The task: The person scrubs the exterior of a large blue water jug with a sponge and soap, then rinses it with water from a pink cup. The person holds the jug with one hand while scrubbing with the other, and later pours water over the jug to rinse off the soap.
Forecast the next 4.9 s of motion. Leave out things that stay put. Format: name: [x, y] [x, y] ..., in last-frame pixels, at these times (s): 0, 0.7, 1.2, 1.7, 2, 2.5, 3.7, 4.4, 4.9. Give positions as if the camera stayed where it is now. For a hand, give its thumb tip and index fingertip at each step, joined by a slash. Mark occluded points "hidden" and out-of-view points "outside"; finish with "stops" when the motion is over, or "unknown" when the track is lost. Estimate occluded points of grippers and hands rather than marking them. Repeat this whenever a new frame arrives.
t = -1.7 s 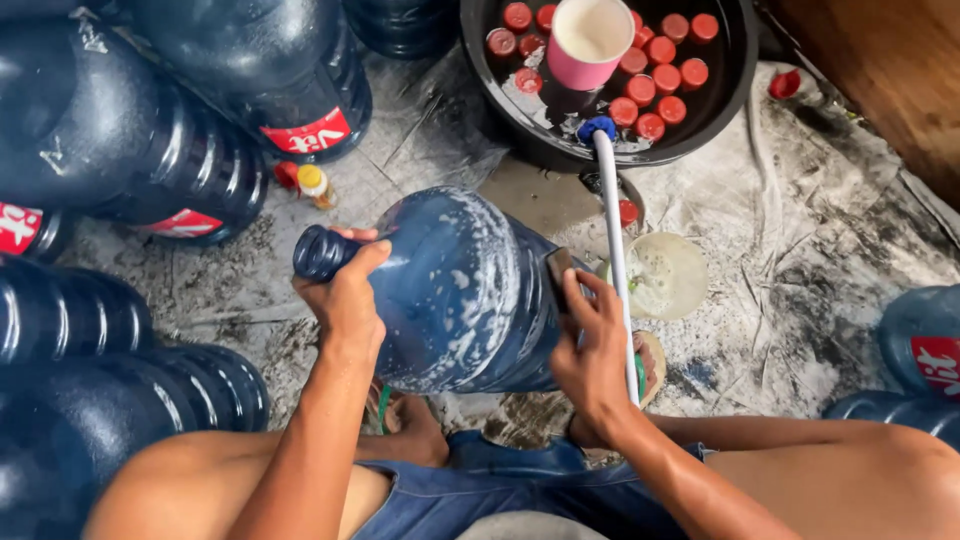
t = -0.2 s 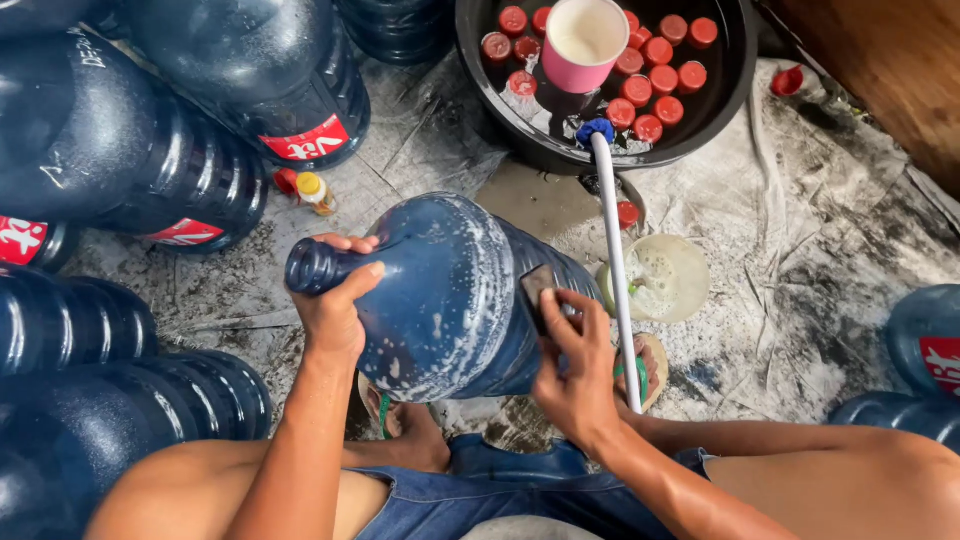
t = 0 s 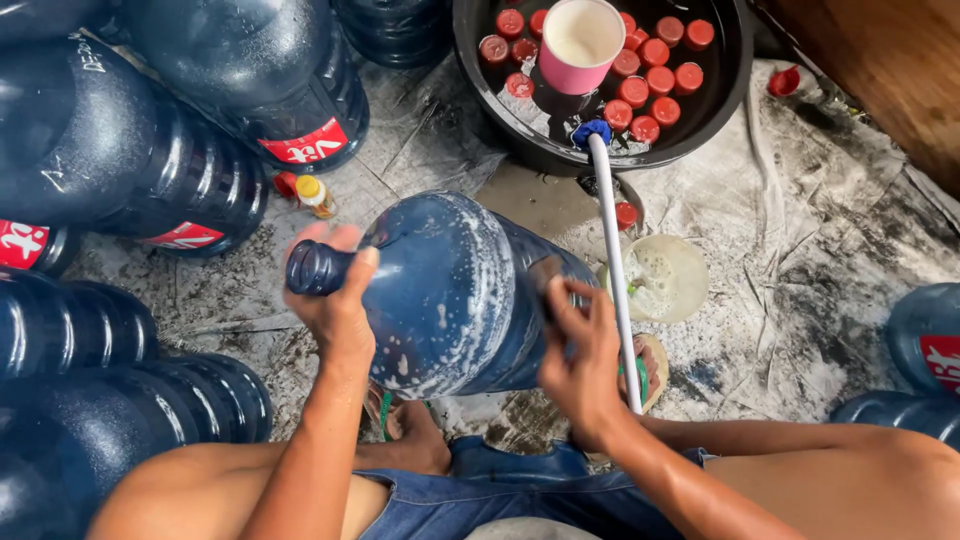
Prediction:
dark scouring sponge: [546, 285] [543, 282] [547, 263] [572, 303] [558, 296] [557, 253] [571, 284] [545, 305] [546, 288]
left hand: [382, 248]/[327, 234] [386, 257]/[340, 256] [395, 263]/[352, 246] [407, 268]/[372, 274] [407, 280]/[371, 278] [419, 279]/[380, 273] [362, 252]/[330, 261] [356, 234]/[313, 233] [373, 264]/[333, 261]
right hand: [552, 328]/[552, 282] [540, 326]/[546, 276] [544, 309]/[549, 256] [564, 340]/[582, 297] [555, 347]/[562, 293] [550, 294]/[556, 250] [564, 322]/[572, 285] [549, 344]/[552, 298] [552, 329]/[548, 285]

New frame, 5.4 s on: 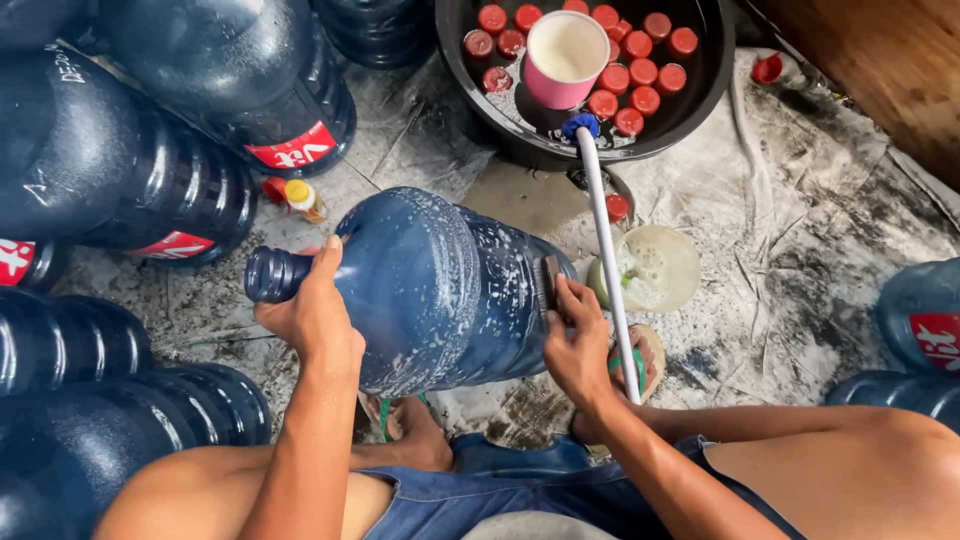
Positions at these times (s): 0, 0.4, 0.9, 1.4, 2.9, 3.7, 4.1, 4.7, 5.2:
large blue water jug: [427, 291] [434, 278] [434, 280] [437, 292] [432, 276] [432, 285] [437, 286] [430, 288] [426, 270]
left hand: [335, 236]/[308, 254] [371, 265]/[322, 255] [346, 239]/[320, 245] [360, 261]/[329, 262] [338, 235]/[299, 245] [365, 267]/[319, 264] [374, 272]/[328, 260] [336, 248]/[303, 251] [344, 249]/[307, 258]
right hand: [553, 313]/[556, 274] [553, 302]/[558, 260] [545, 318]/[548, 276] [541, 323]/[545, 277] [536, 331]/[546, 285] [539, 335]/[547, 291] [551, 312]/[561, 272] [552, 327]/[561, 286] [547, 315]/[561, 283]

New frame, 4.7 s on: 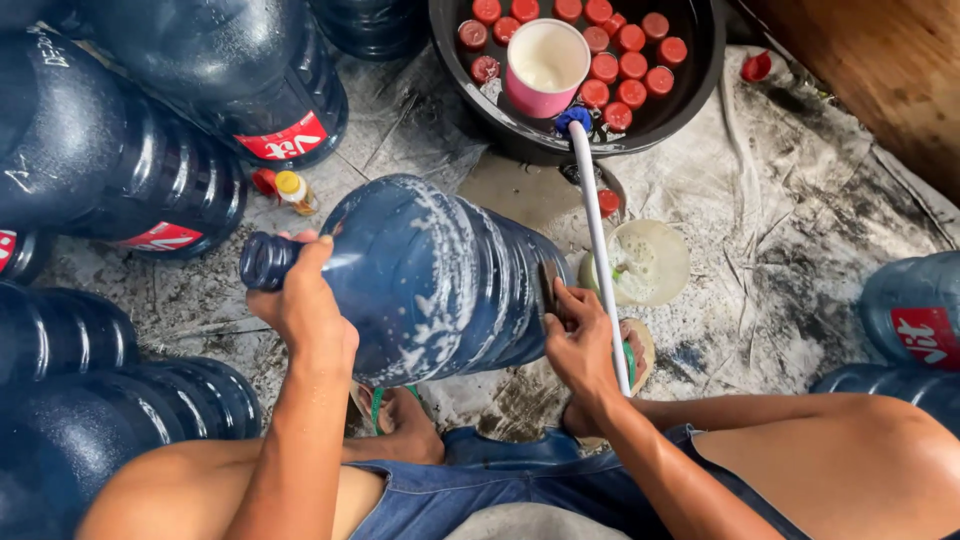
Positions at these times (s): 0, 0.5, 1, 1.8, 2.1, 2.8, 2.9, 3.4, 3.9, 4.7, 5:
dark scouring sponge: [549, 285] [551, 272] [546, 281] [545, 305] [528, 292] [541, 299] [547, 279] [550, 280] [531, 294] [517, 298] [525, 286]
left hand: [328, 238]/[295, 241] [336, 239]/[299, 248] [334, 245]/[295, 246] [345, 238]/[305, 247] [329, 246]/[290, 253] [326, 244]/[285, 250] [338, 249]/[296, 253] [343, 246]/[302, 246] [320, 238]/[265, 236] [339, 228]/[277, 233] [340, 253]/[295, 246]
right hand: [545, 320]/[553, 278] [540, 307]/[553, 276] [535, 317]/[551, 283] [535, 342]/[555, 301] [523, 333]/[536, 288] [533, 335]/[545, 294] [538, 319]/[551, 278] [537, 324]/[550, 288] [524, 336]/[533, 294] [511, 341]/[519, 296] [540, 322]/[530, 282]

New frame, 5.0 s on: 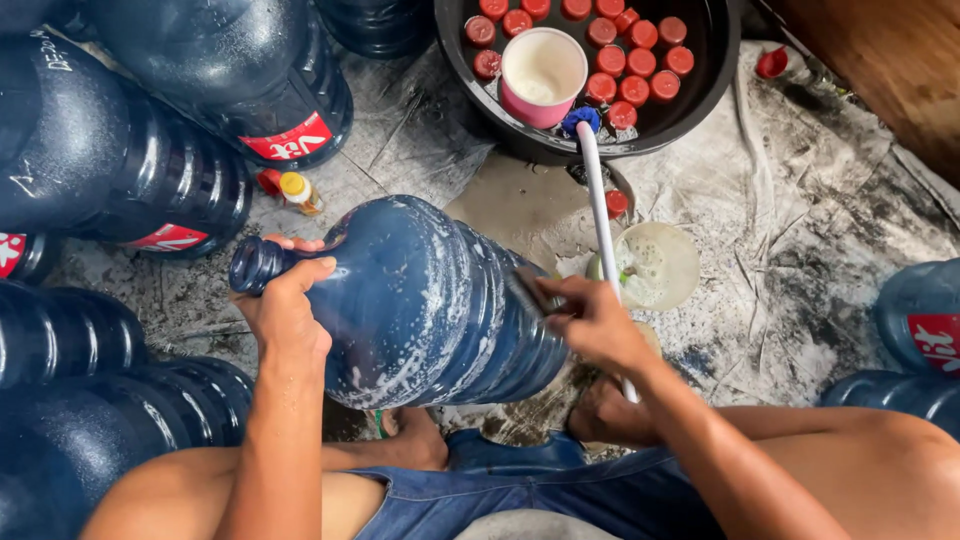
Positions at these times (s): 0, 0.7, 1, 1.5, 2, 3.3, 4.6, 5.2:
large blue water jug: [415, 301] [411, 276] [406, 275] [412, 288] [414, 290] [411, 284] [398, 279] [405, 286]
dark scouring sponge: [530, 293] [646, 244] [543, 300] [547, 281] [560, 281] [545, 271] [566, 281] [573, 267]
left hand: [341, 260]/[296, 253] [296, 224]/[268, 229] [292, 230]/[265, 237] [312, 250]/[283, 252] [317, 247]/[286, 248] [319, 267]/[278, 266] [283, 258]/[252, 261] [298, 264]/[262, 260]
right hand: [543, 329]/[534, 289] [633, 264]/[646, 238] [542, 337]/[550, 300] [534, 320]/[539, 279] [556, 312]/[563, 275] [535, 299]/[545, 269] [551, 307]/[569, 281] [557, 289]/[564, 264]

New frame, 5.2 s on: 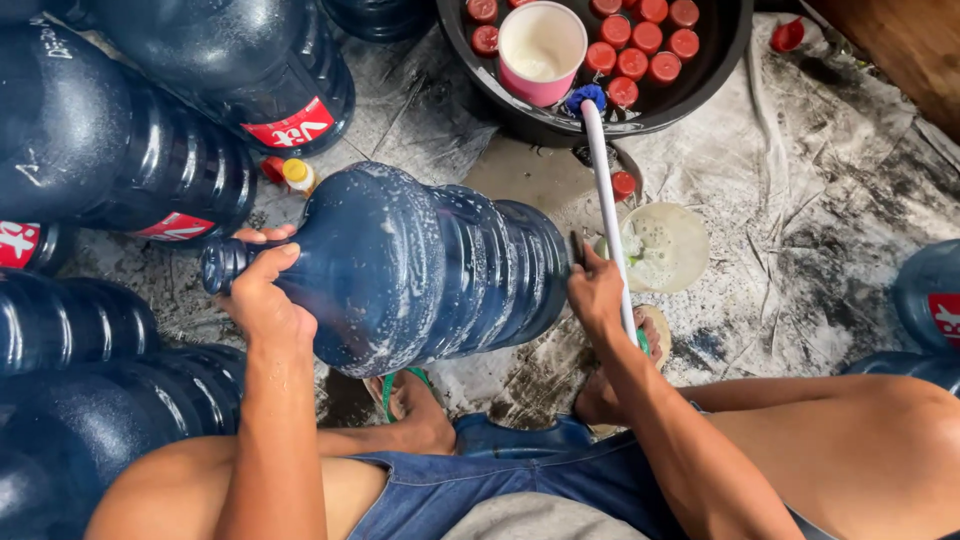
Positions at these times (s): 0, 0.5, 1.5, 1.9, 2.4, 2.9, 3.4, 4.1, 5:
large blue water jug: [405, 270] [410, 276] [402, 276] [410, 280] [413, 288] [411, 288] [395, 293] [397, 283] [433, 295]
dark scouring sponge: [578, 251] [573, 254] [546, 276] [550, 272] [554, 266] [544, 268] [554, 263] [547, 252] [487, 245]
left hand: [296, 249]/[260, 245] [319, 256]/[276, 242] [289, 261]/[253, 260] [309, 267]/[267, 264] [321, 274]/[281, 260] [305, 240]/[272, 239] [291, 250]/[251, 257] [286, 260]/[254, 258] [401, 266]/[363, 245]
right hand: [561, 273]/[568, 247] [561, 280]/[563, 257] [545, 302]/[557, 272] [536, 302]/[552, 270] [541, 289]/[548, 260] [548, 290]/[551, 259] [551, 291]/[561, 264] [554, 281]/[556, 248] [523, 288]/[496, 241]

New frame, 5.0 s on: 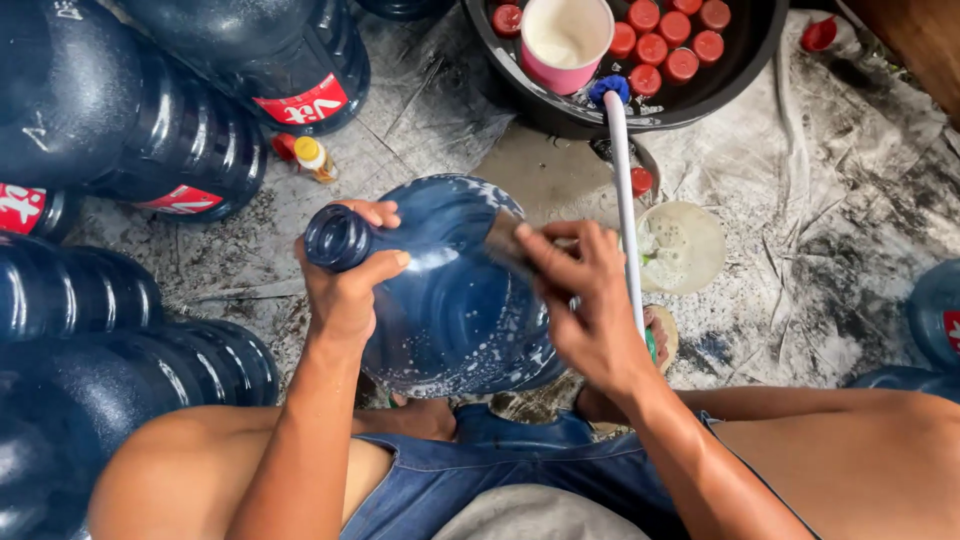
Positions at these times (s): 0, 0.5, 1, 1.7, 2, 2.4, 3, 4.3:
large blue water jug: [447, 285] [445, 291] [451, 277] [433, 166] [423, 150] [464, 182] [515, 229] [528, 205]
dark scouring sponge: [507, 237] [465, 332] [689, 250] hidden hidden hidden hidden hidden
pink plastic cup: [566, 39] [566, 39] [566, 39] [566, 39] [559, 51] [623, 8] [678, 67] [698, 71]
left hand: [416, 254]/[378, 230] [422, 247]/[396, 237] [409, 241]/[378, 232] [445, 159]/[417, 145] [427, 136]/[398, 125] [512, 141]/[482, 125] [595, 190]/[555, 134] [580, 174]/[571, 132]
right hand: [541, 283]/[517, 232] [526, 372]/[444, 329] [686, 252]/[704, 245] [593, 49]/[606, 30] [586, 65]/outside [654, 47]/[656, 7] [699, 113]/outside [684, 104]/[787, 18]

